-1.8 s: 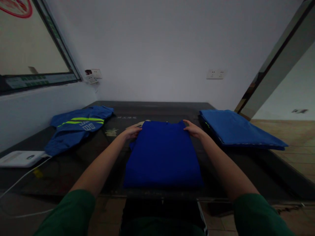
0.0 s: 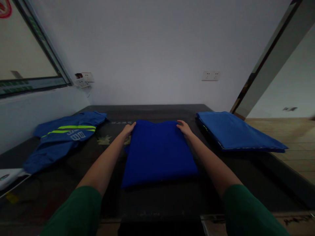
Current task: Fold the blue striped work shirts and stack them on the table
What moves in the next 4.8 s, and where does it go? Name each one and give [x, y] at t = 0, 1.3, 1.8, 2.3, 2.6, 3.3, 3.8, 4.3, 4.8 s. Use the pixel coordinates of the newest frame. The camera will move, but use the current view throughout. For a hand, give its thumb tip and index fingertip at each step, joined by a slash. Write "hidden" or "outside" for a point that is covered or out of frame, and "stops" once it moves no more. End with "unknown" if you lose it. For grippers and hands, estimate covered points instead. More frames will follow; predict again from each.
folded dark blue work shirt: [159, 149] [158, 149] [157, 150] [158, 146] [158, 149] [157, 145] [158, 153] [159, 160] [159, 160]
left hand: [137, 123]/[137, 128] [150, 131]/[151, 127] [137, 123]/[136, 124] unknown
right hand: [176, 126]/[176, 122] [165, 131]/[163, 126] [172, 124]/[174, 120] [172, 119]/[173, 113] [173, 123]/[173, 116] [190, 165]/[188, 162] [193, 170]/[192, 157] [197, 178]/[194, 167] [199, 174]/[198, 164]

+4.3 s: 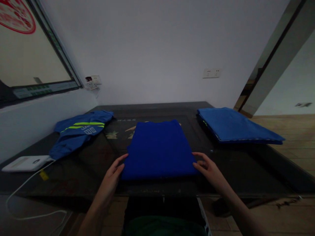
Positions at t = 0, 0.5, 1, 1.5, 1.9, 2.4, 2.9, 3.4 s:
left hand: [128, 163]/[128, 156] [126, 164]/[126, 160] [126, 165]/[126, 164] [153, 160]/[153, 149] [139, 155]/[134, 146] [153, 139]/[151, 133] [153, 130]/[151, 125] [145, 125]/[142, 123]
right hand: [192, 163]/[191, 155] [193, 159]/[193, 152] [191, 160]/[187, 155] [164, 160]/[167, 149] [181, 153]/[185, 142] [166, 138]/[168, 132] [165, 129]/[165, 123] [169, 125]/[172, 122]

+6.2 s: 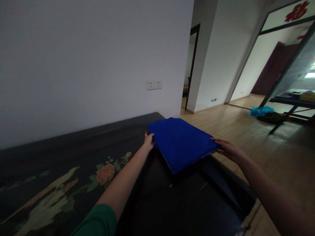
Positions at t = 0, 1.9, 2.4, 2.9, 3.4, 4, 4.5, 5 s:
folded dark blue work shirt: [181, 140] [183, 134] stops
left hand: [156, 135]/[150, 130] outside outside outside outside outside outside [44, 206]/[56, 196]
right hand: [214, 143]/[211, 139] [140, 219]/[131, 209] [135, 222]/[130, 212] [116, 230]/[116, 211] [128, 220]/[127, 202] [84, 232]/[90, 209] unknown

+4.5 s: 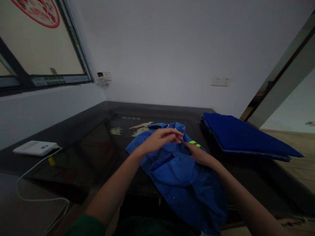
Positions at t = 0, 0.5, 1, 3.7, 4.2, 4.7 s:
light blue work shirt with yellow stripes: [177, 167] [177, 170] [185, 171] hidden hidden [153, 160]
left hand: [175, 137]/[181, 137] [152, 126]/[155, 125] [165, 181]/[172, 174] unknown

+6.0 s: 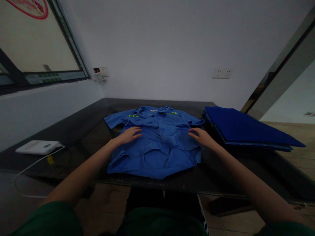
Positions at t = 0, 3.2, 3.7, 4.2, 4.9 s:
light blue work shirt with yellow stripes: [157, 138] [156, 137] [157, 144] [157, 149] [156, 140]
left hand: [141, 134]/[142, 131] [94, 167]/[102, 167] [88, 189]/[91, 184] [137, 134]/[138, 134] [125, 115]/[125, 114]
right hand: [189, 134]/[187, 132] [225, 166]/[216, 163] [230, 185]/[220, 181] [194, 147]/[191, 149] [167, 133]/[165, 133]

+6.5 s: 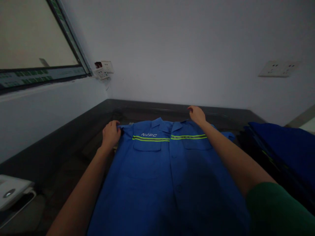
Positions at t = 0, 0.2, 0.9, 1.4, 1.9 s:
light blue work shirt with yellow stripes: [170, 174] [170, 172] [173, 171] [172, 172] [171, 167]
left hand: [119, 130]/[120, 123] [123, 134]/[122, 122] [103, 132]/[106, 131] [146, 127]/[148, 125] [159, 124]/[159, 125]
right hand: [191, 113]/[187, 110] [199, 122]/[197, 122] [208, 119]/[204, 117] [191, 126]/[186, 125] [188, 125]/[186, 125]

